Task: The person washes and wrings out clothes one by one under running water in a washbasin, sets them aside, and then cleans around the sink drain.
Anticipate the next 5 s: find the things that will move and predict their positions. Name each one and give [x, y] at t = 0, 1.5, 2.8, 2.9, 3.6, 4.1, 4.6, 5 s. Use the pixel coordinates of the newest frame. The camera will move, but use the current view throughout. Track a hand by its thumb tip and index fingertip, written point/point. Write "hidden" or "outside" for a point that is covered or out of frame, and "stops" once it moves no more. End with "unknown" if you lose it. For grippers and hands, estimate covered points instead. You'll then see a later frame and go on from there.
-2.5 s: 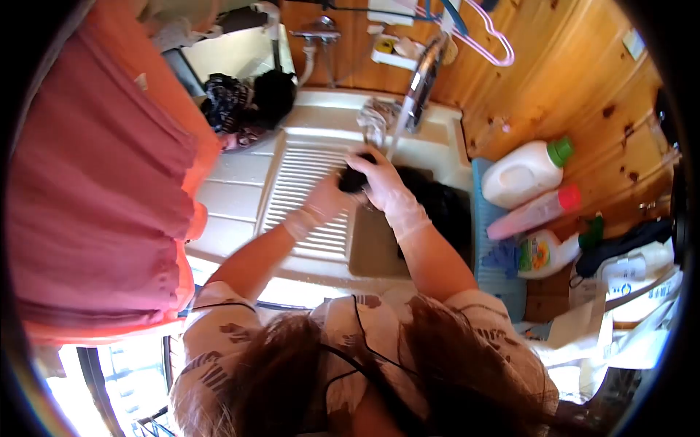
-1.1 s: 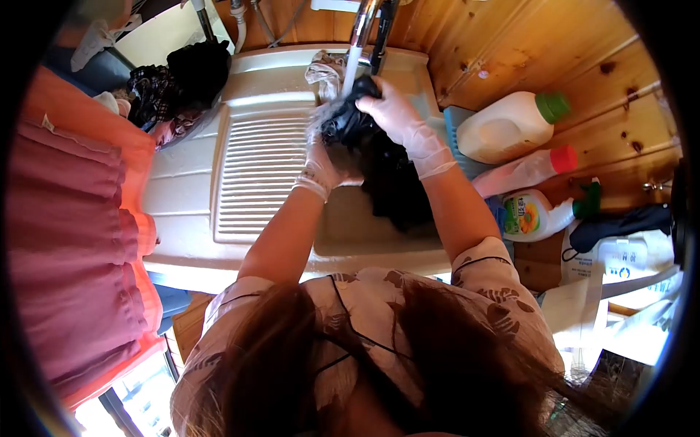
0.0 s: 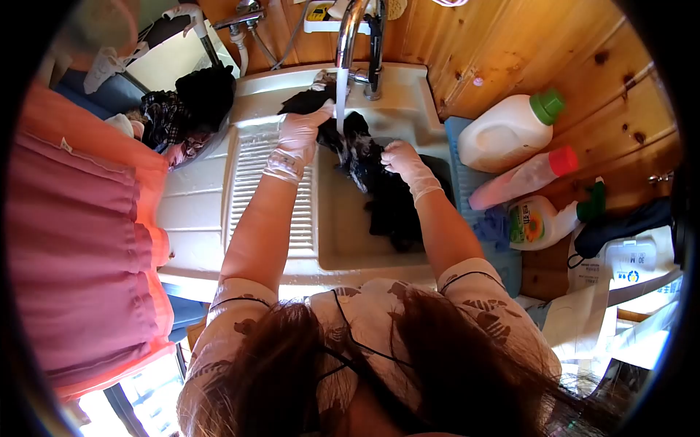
black garment: [348, 140] [344, 128] [373, 187] [368, 186] [222, 112] [187, 97] [174, 103] [174, 103]
black garment: [394, 205] [394, 205] [394, 205] [394, 205] [394, 205] [394, 205] [366, 196] [352, 166]
left hand: [330, 103]/[332, 95] [315, 143]/[363, 138] [394, 209]/[386, 211] [387, 211]/[381, 213] [242, 139]/[227, 121] [186, 95]/[160, 85] [270, 140]/[271, 135] [352, 180]/[350, 160]
right hand: [378, 153]/[378, 151] [355, 80]/[350, 70] [368, 175]/[379, 169] [361, 179]/[373, 174] [304, 163]/[295, 130] [399, 165]/[401, 157] [373, 221]/[374, 206] [355, 167]/[355, 157]

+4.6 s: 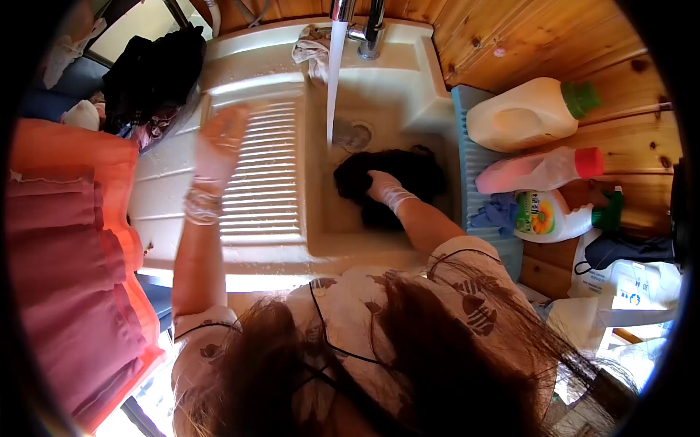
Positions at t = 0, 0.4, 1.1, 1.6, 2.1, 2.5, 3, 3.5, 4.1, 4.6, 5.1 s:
black garment: [363, 177] [368, 173] [420, 177] [378, 90] [355, 134] [338, 141] [331, 111] [343, 148] [425, 129] [372, 116] [327, 233]
left hand: [245, 113]/[245, 107] [346, 160]/[343, 132] [327, 100]/[377, 104] [300, 78]/[330, 77] [292, 97]/[311, 100] [271, 116]/[302, 114] [295, 108]/[309, 105] [293, 111]/[308, 112] [320, 92]/[311, 80] [301, 53]/[318, 52] [288, 133]/[259, 83]
right hand: [365, 194]/[366, 175] [351, 145]/[350, 131] [392, 67]/[369, 54] [308, 116]/[323, 84] [324, 102]/[324, 96] [317, 134]/[320, 109] [294, 120]/[304, 113] [303, 113]/[311, 116] [378, 88]/[381, 73] [311, 126]/[328, 76] [359, 104]/[316, 79]

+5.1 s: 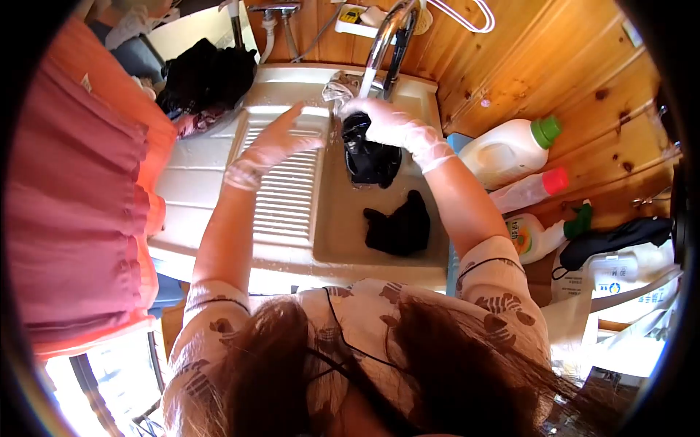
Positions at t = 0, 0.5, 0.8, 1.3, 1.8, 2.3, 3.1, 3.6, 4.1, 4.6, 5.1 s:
black garment: [369, 151] [360, 129] [372, 120] [351, 142] [400, 167] [413, 174] [265, 99] [178, 48] [192, 73] [175, 66] [175, 66]
round metal drain cover: [361, 174] [361, 174] [361, 174] [361, 174] [361, 174] [361, 174] [361, 174] [361, 174] [361, 174] [346, 186] [349, 216]
left hand: [322, 143]/[302, 105] [352, 147]/[361, 127] [378, 184]/[382, 177] [341, 137]/[369, 142] [389, 169]/[431, 177] [426, 195]/[424, 200] [287, 136]/[269, 111] [181, 43]/[153, 59] [190, 43]/[193, 56] [182, 44]/[167, 41] [266, 125]/[268, 109]
right hand: [375, 133]/[346, 110] [381, 97]/[374, 82] [408, 83]/[385, 65] [359, 180]/[339, 158] [450, 173]/[415, 127] [412, 154]/[411, 143] [282, 115]/[299, 82] [344, 167]/[342, 162] [383, 178]/[382, 175] [349, 192]/[349, 175] [362, 173]/[365, 172]

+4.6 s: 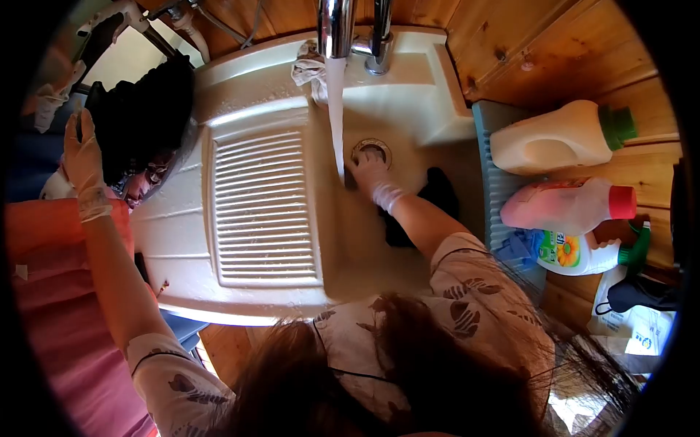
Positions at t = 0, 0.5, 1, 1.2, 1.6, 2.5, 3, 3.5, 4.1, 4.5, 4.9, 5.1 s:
round metal drain cover: [352, 175] [362, 216] stops
small white cloth: [372, 152] [367, 158] [371, 142] [369, 160] [378, 145] [363, 143] [354, 184] [345, 153] [314, 166] [309, 177] [349, 178] [328, 152]
left hand: [86, 111]/[75, 111] [209, 182]/[203, 159] [285, 200]/[286, 193] [294, 192]/[296, 191] [292, 195]/[293, 198] [333, 155]/[336, 148] [360, 154]/[352, 140] [310, 138]/[327, 133] [319, 140]/[335, 149] [321, 146]/[338, 150] [342, 189]/[356, 190] [336, 190]/[341, 187]
right hand: [357, 185]/[352, 164] [369, 155]/[372, 151] [371, 141]/[364, 135] [370, 157]/[373, 149] [372, 139]/[377, 141] [373, 116]/[365, 112] [354, 146]/[342, 128] [369, 132]/[362, 130] [309, 157]/[325, 153] [303, 168]/[320, 165] [328, 158]/[332, 149] [320, 149]/[319, 148]

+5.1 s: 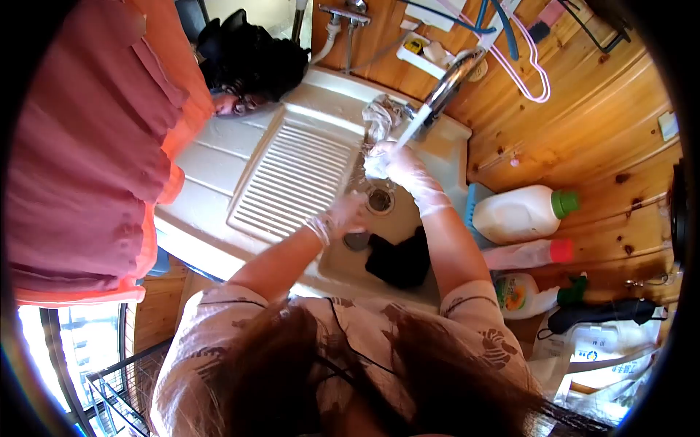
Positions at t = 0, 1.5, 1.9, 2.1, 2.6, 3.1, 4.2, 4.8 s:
black garment: [398, 260] [398, 260] [398, 260] [398, 260] [398, 260] [386, 260] [400, 156] [410, 182]
small white cloth: [377, 164] [375, 211] [351, 230] [339, 182] hidden hidden [255, 94] [255, 94]
left hand: [365, 194]/[363, 199] [367, 218]/[362, 217] [351, 225]/[348, 225] [335, 181]/[332, 171] [263, 89]/[266, 82] [273, 93]/[274, 82] [396, 126]/[397, 129] [387, 156]/[402, 161]
right hand: [370, 162]/[368, 162] [369, 214]/[374, 210] [338, 237]/[343, 238] [330, 195]/[332, 193] [395, 201]/[393, 200] [393, 254]/[396, 241] [387, 178]/[382, 164] [408, 183]/[418, 149]

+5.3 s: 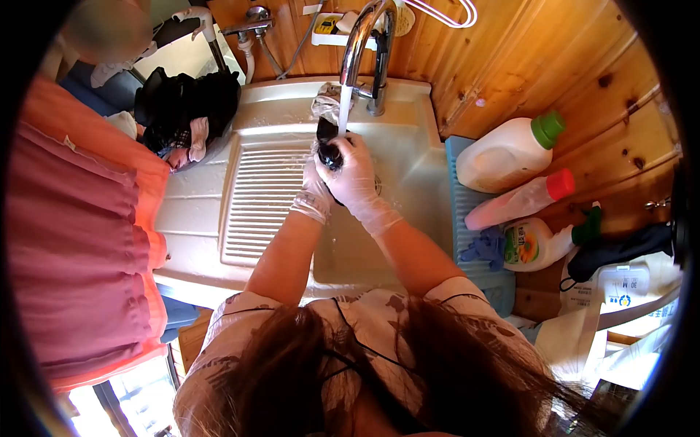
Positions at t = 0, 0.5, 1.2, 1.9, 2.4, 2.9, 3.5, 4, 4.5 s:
black garment: [330, 153] [336, 164] [300, 171] [323, 158] [330, 149] [331, 169] [314, 161] [298, 178] [294, 158]
left hand: [323, 144]/[337, 140] [308, 154]/[330, 161] [329, 114]/[338, 111] [308, 148]/[343, 145] [333, 131]/[343, 125] [330, 134]/[342, 141] [317, 130]/[322, 124] [293, 155]/[340, 151] [318, 115]/[343, 114]
right hand: [318, 161]/[330, 145] [342, 130]/[339, 127] [360, 180]/[369, 135] [372, 169]/[362, 129] [343, 167]/[339, 140] [335, 133]/[345, 138] [353, 125]/[331, 135] [350, 154]/[351, 137] [326, 168]/[328, 147]

